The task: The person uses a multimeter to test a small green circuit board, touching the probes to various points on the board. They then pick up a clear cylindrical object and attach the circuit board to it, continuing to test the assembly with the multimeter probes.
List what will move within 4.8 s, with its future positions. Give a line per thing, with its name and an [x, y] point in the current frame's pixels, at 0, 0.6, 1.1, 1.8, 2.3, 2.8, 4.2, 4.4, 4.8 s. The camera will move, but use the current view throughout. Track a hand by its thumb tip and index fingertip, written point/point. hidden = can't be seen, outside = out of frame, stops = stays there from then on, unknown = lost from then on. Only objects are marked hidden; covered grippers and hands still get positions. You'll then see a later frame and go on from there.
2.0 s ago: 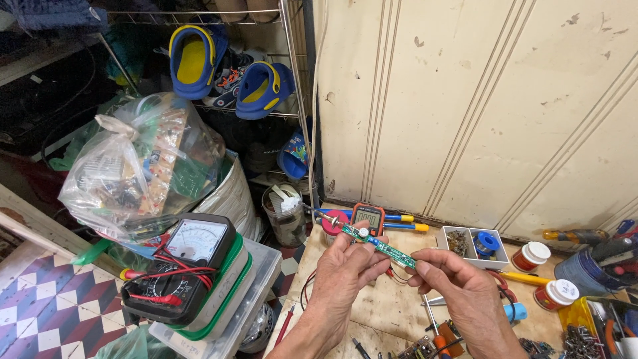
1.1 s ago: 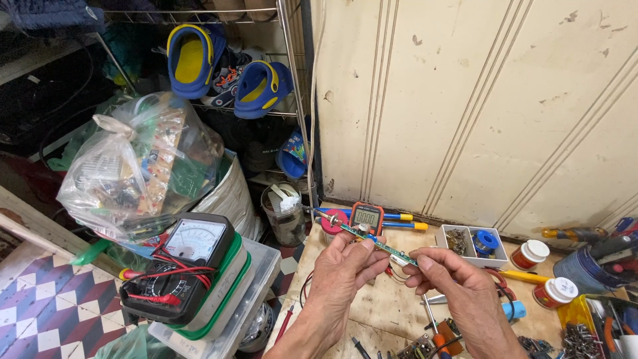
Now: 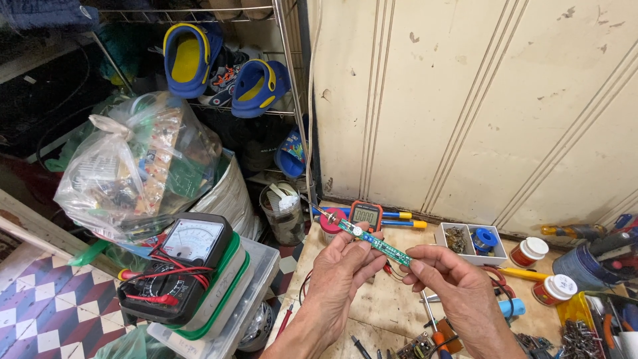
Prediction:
right hand: [414, 263]/[406, 254] [417, 262]/[404, 255] [415, 263]/[403, 255] [414, 264]/[403, 255] [414, 264]/[403, 255] [414, 265]/[403, 256] [406, 268]/[390, 266] [406, 269]/[389, 268] [407, 267]/[391, 283]

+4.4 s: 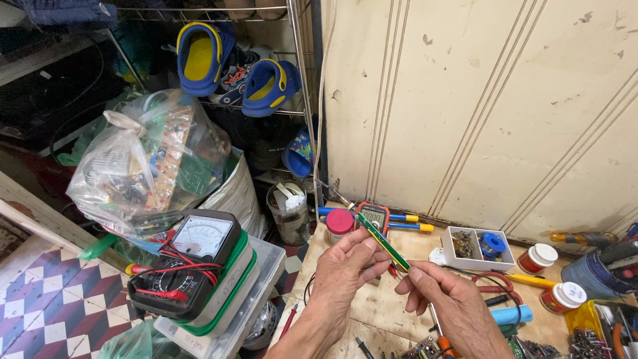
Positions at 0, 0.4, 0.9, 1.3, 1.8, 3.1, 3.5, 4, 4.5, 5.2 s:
narrow green circuit board with metal tip: [379, 237] [382, 237] [382, 239] [382, 238] [380, 239] [376, 245] [372, 246] [374, 249] stops
left hand: [374, 240]/[379, 230] [380, 244]/[373, 233] [386, 248]/[375, 234] [383, 245]/[372, 234] [380, 239]/[373, 231] [365, 232]/[365, 229] [362, 234]/[366, 230] [362, 234]/[366, 227] [360, 230]/[369, 226] [367, 240]/[370, 231]
right hand: [414, 272]/[397, 271] [416, 271]/[399, 286] [413, 273]/[401, 291] [410, 273]/[396, 290] [408, 274]/[392, 287] [401, 280]/[389, 294] [395, 285]/[387, 304] stops

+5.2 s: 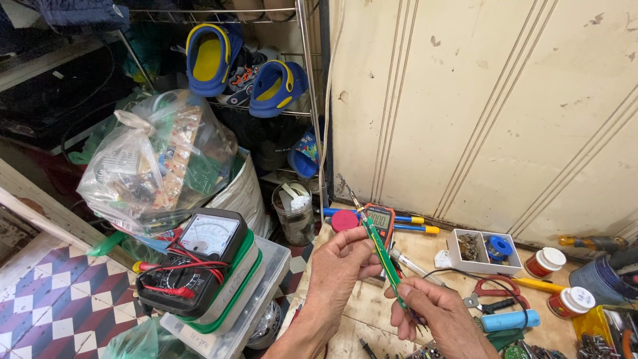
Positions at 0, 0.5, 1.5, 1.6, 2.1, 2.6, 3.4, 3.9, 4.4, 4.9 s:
narrow green circuit board with metal tip: [382, 252] [382, 251] [380, 246] [380, 246] [380, 248] [381, 248] [399, 267] [410, 277] stops
left hand: [373, 241]/[375, 233] [375, 241]/[376, 233] [369, 237]/[379, 227] [369, 237]/[379, 226] [369, 238]/[382, 227] [371, 238]/[385, 229] [396, 261]/[404, 250] [409, 274]/[418, 260] [412, 277]/[425, 264] [412, 278]/[424, 265]
right hand: [399, 287]/[395, 306] [399, 287]/[394, 304] [397, 295]/[401, 277] [397, 295]/[401, 277] [394, 295]/[396, 277] [392, 296]/[393, 279] [408, 280]/[418, 264] [412, 277]/[414, 257] [413, 278]/[411, 262] [414, 278]/[412, 264]

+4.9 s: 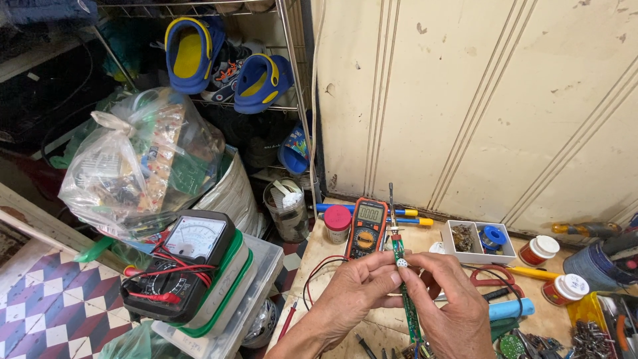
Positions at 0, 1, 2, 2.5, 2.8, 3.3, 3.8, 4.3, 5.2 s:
narrow green circuit board with metal tip: [404, 276] [403, 278] [355, 245] [356, 241] [359, 245] [338, 245] [321, 245] [308, 237] [345, 221]
clear cylindrical plastic handle: [410, 262] [410, 262] [410, 262] [410, 262] [410, 262] [410, 262] [410, 262] [405, 244] [427, 277]
left hand: [403, 274]/[416, 259] [404, 275]/[416, 260] [349, 235]/[351, 226] [351, 235]/[357, 226] [355, 238]/[353, 227] [336, 234]/[323, 218] [320, 232]/[310, 223] [308, 227]/[300, 218] [343, 221]/[328, 197]
right hand: [405, 273]/[404, 259] [405, 274]/[402, 260] [387, 294]/[380, 277] [391, 294]/[375, 277] [385, 298]/[372, 307] [440, 243]/[433, 270] [424, 253]/[426, 261] [407, 254]/[412, 253] [413, 278]/[410, 280]

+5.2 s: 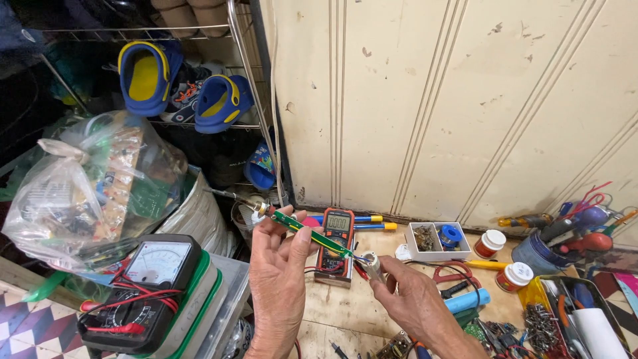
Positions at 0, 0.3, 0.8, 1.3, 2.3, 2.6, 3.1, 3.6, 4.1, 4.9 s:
narrow green circuit board with metal tip: [306, 231] [302, 232] [312, 240] [317, 244] [323, 259] [329, 259] [334, 266] [341, 269] [355, 258] [383, 237]
clear cylindrical plastic handle: [379, 276] [367, 277] [351, 283] [348, 299] [348, 275] [347, 276] [323, 294] [328, 300] [329, 309] [333, 292]
left hand: [304, 231]/[289, 210] [302, 234]/[288, 212] [312, 238]/[305, 218] [320, 246]/[317, 223] [304, 234]/[309, 226] [319, 243]/[332, 240] [331, 256]/[336, 237] [336, 255]/[346, 249] [347, 268]/[352, 265] [359, 296]/[352, 278]
right hand: [376, 280]/[374, 282] [368, 284]/[367, 282] [355, 293]/[359, 294] [350, 307]/[359, 309] [341, 286]/[344, 268] [339, 283]/[343, 270] [352, 254]/[344, 250] [345, 258]/[345, 262] [364, 246]/[361, 253] [397, 228]/[396, 229]

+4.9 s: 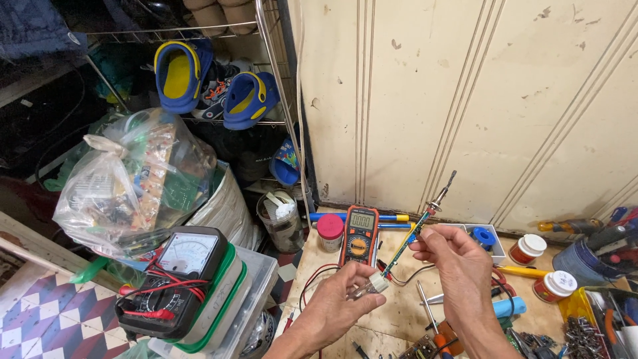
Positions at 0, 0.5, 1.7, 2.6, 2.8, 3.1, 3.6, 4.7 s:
clear cylindrical plastic handle: [356, 293] [342, 311] [345, 284] [355, 317] [360, 323] [363, 323] [370, 325] [356, 310]
left hand: [382, 298]/[375, 279] [368, 279]/[374, 277] [369, 286]/[364, 266] [382, 299]/[373, 263] [391, 306]/[380, 264] [397, 307]/[382, 274] [400, 302]/[392, 272] [383, 271]/[387, 265]
right hand: [425, 229]/[423, 230] [432, 228]/[430, 226] [423, 233]/[421, 233] [417, 236]/[415, 236] [418, 235]/[416, 234] [417, 236]/[417, 233] [426, 232]/[425, 230] [409, 241]/[410, 238]

